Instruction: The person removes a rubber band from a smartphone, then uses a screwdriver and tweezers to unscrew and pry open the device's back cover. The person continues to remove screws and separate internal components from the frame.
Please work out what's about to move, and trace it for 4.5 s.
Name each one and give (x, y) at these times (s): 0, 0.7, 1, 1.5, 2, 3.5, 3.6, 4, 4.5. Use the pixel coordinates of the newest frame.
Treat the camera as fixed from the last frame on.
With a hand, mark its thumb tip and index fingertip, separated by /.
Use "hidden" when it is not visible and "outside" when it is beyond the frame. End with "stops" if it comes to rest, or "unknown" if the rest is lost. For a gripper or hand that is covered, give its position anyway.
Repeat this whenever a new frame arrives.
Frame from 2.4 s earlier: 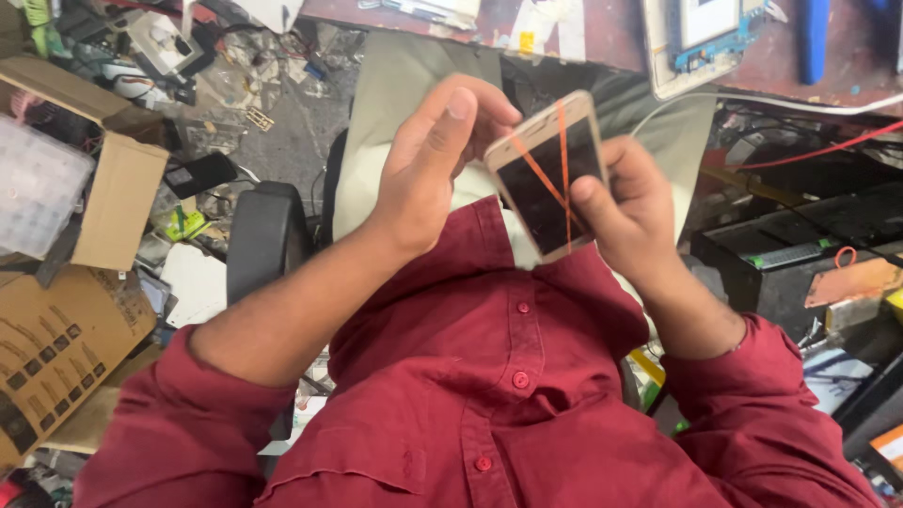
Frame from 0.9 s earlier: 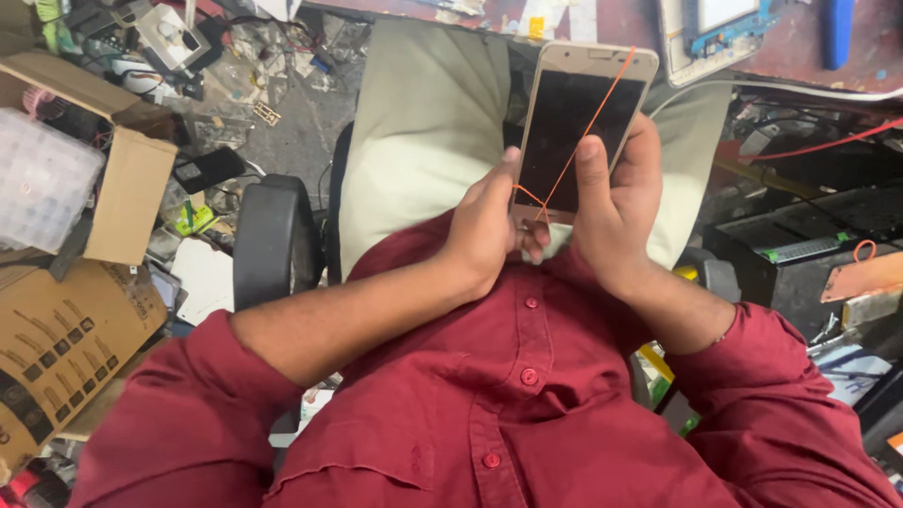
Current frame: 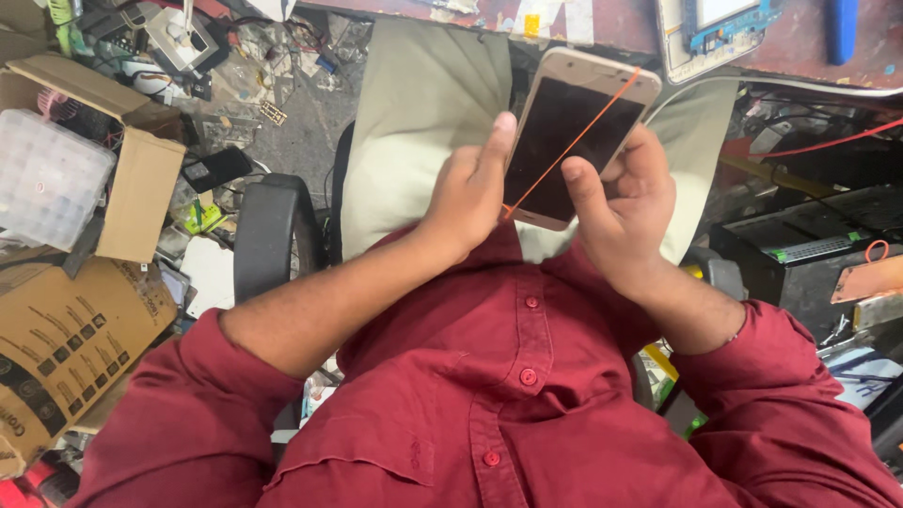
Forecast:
gold smartphone body frame: (578, 138) (585, 127) (614, 107) (501, 166) (536, 208) (600, 183) (614, 179) (570, 167) (586, 160)
black phone display panel: (574, 145) (580, 132) (610, 116) (499, 169) (534, 212) (599, 185) (614, 181) (566, 168) (586, 164)
orange rubber band: (573, 144) (583, 132) (619, 88) (491, 134) hidden hidden hidden hidden hidden
left hand: (507, 113)/(499, 189) (507, 110)/(522, 169) (497, 98)/(549, 157) (514, 153)/(497, 106) (434, 54)/(429, 40) unknown
right hand: (574, 164)/(591, 134) (583, 151)/(615, 107) (612, 130)/(643, 97) (523, 184)/(534, 134) (544, 202)/(525, 147) (610, 168)/(595, 123) (629, 161)/(618, 110) (608, 189)/(592, 137) outside

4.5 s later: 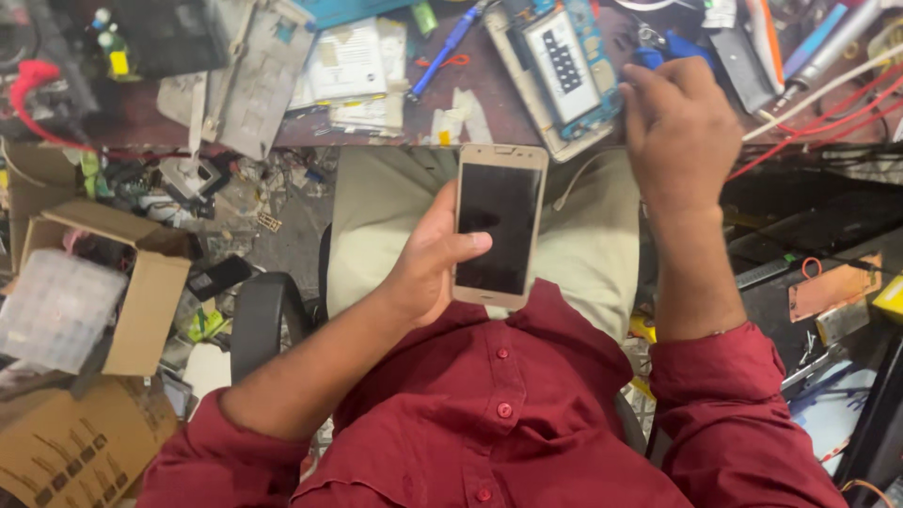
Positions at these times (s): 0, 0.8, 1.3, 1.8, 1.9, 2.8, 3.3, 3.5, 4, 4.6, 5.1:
gold smartphone body frame: (497, 226) (495, 225) (471, 208) (462, 217) (463, 216) (461, 215) (464, 219) (466, 213) (456, 212) (464, 224) (490, 229)
black phone display panel: (497, 229) (495, 229) (470, 215) (464, 222) (465, 222) (463, 221) (465, 227) (466, 219) (457, 215) (460, 224) (486, 231)
small metal blade: hidden hidden (534, 271) (528, 254) (528, 251) (524, 243) (512, 251) (509, 252) hidden hidden (524, 239)
left hand: (486, 239)/(498, 174) (458, 243)/(505, 176) (422, 195)/(500, 194) (420, 216)/(501, 197) (420, 215)/(502, 197) (430, 222)/(495, 194) (426, 214)/(483, 201) (433, 204)/(447, 179) (498, 234)/(435, 179) (487, 249)/(442, 176) (511, 265)/(457, 180)
right hand: (630, 96)/(629, 79) (642, 142)/(667, 93) (556, 280)/(558, 270) (532, 259)/(545, 258) (531, 260)/(545, 258) (527, 256)/(538, 249) (520, 267)/(520, 250) (517, 269)/(516, 250) (510, 266)/(507, 250) (505, 260)/(501, 244) (531, 252)/(538, 239)

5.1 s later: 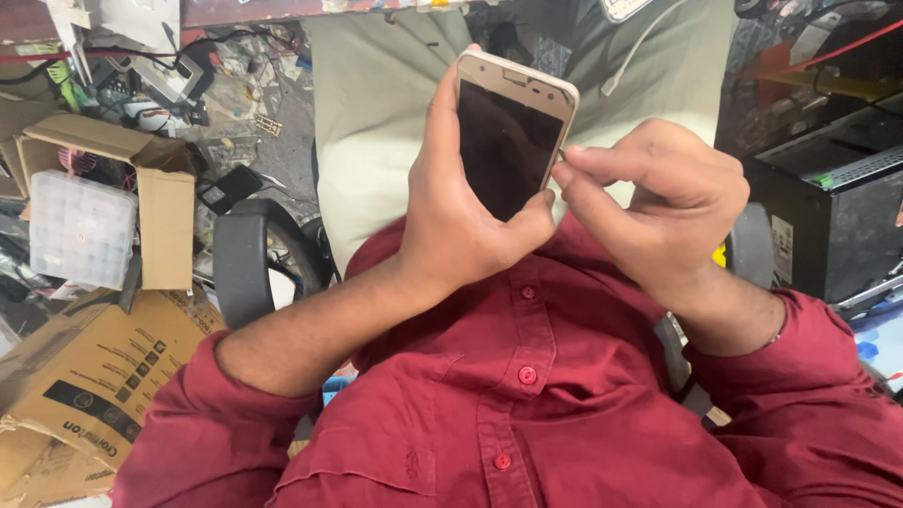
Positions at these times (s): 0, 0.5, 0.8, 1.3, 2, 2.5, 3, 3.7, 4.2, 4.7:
gold smartphone body frame: (511, 141) (519, 149) (523, 134) (536, 133) (552, 125) (552, 126) (593, 112) (606, 120) (598, 120) (592, 135)
black phone display panel: (505, 145) (513, 154) (512, 140) (520, 139) (502, 131) (479, 143) (480, 129) outside hidden hidden
left hand: (542, 191)/(458, 66) (537, 199)/(450, 64) (529, 188)/(447, 51) (520, 194)/(479, 54) (503, 194)/(490, 49) (472, 170)/(507, 58) (456, 130)/(505, 89) outside unknown
right hand: (572, 171)/(583, 154) (576, 169)/(596, 146) (564, 157)/(585, 113) (565, 148)/(567, 96) (574, 111)/(578, 70) (603, 99)/(593, 68) (653, 73)/(616, 79) (679, 70)/(639, 67) (671, 77)/(633, 64) (663, 92)/(627, 73)

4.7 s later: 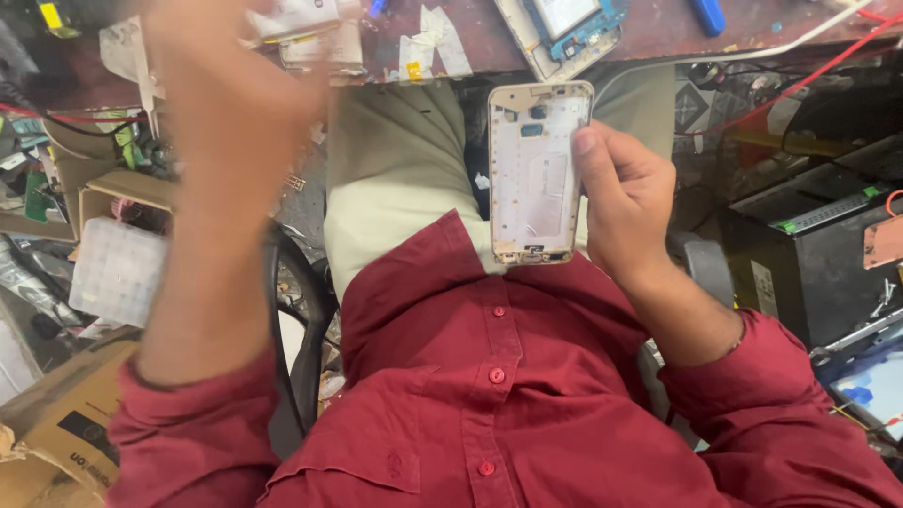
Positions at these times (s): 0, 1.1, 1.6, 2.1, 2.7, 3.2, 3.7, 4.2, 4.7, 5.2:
gold smartphone body frame: (538, 174) (516, 194) (514, 194) (515, 189) (513, 214) (510, 190) (442, 202) (399, 184) (408, 182) (421, 181)
opened phone with blue circuit board: (562, 20) (562, 20) (562, 20) (562, 20) (562, 20) (562, 20) (562, 20) (562, 20) (562, 20) outside
right hand: (586, 139)/(562, 127) (549, 156)/(534, 143) (542, 159)/(535, 144) (547, 152)/(536, 138) (518, 171)/(514, 161) (552, 149)/(534, 144) unknown

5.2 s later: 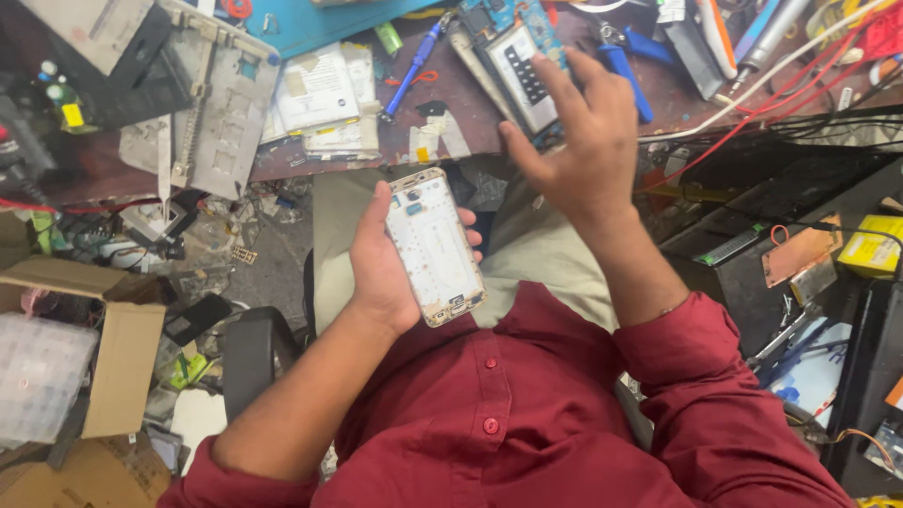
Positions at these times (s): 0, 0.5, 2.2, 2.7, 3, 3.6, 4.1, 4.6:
gold smartphone body frame: (435, 247) (429, 244) (413, 231) (427, 220) (425, 230) stops
blue precision screwdriver: (413, 68) (413, 68) hidden (588, 225) (621, 313) (509, 349) (508, 341) (527, 336)
opened phone with blue circuit board: (519, 73) (649, 49) (501, 168) stops
left hand: (375, 184)/(448, 195) (373, 181)/(446, 196) (333, 186)/(428, 176) (318, 206)/(420, 161) (388, 267)/(418, 182) (324, 222)/(432, 190) (337, 225)/(447, 187) (345, 222)/(456, 189)
right hand: (507, 129)/(542, 63) (631, 116)/(654, 49) (606, 134)/(580, 143) (604, 254)/(598, 236) (580, 293)/(601, 260) (497, 318)/(545, 378) (495, 313)/(532, 337) (503, 325)/(577, 355)

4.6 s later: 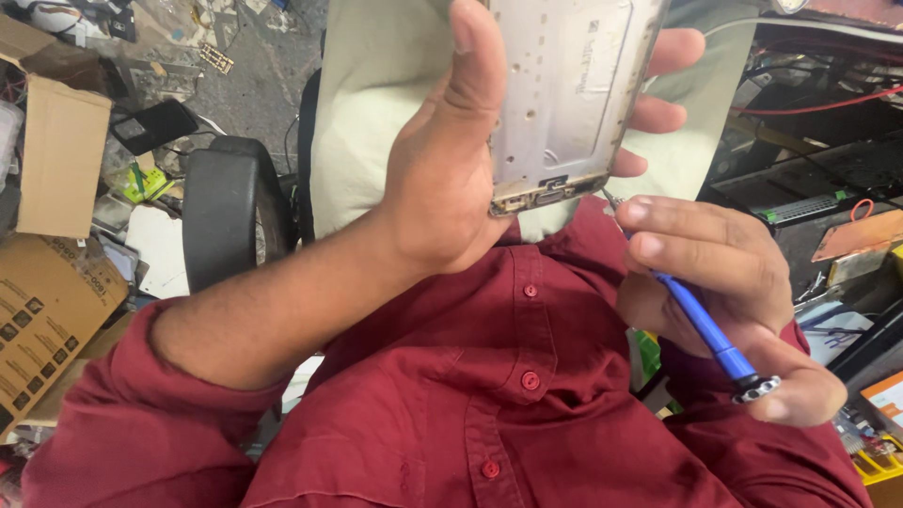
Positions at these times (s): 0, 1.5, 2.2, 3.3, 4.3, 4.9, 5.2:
gold smartphone body frame: (571, 82) (550, 93) (512, 47) (517, 57) (512, 36) (531, 53) (527, 54)
blue precision screwdriver: (694, 313) (620, 331) (747, 154) (672, 192) (693, 189) (686, 185) (689, 179)
left hand: (447, 21)/(629, 23) (408, 53)/(593, 50) (411, 11)/(544, 4) (425, 7)/(551, 2) outside/(561, 3) (451, 7)/(572, 24) (449, 5)/(572, 23)
right hand: (597, 261)/(749, 356) (585, 290)/(619, 311) (655, 155)/(876, 132) (675, 200)/(792, 204) (648, 198)/(738, 198) (641, 196)/(731, 197) (651, 183)/(752, 176)

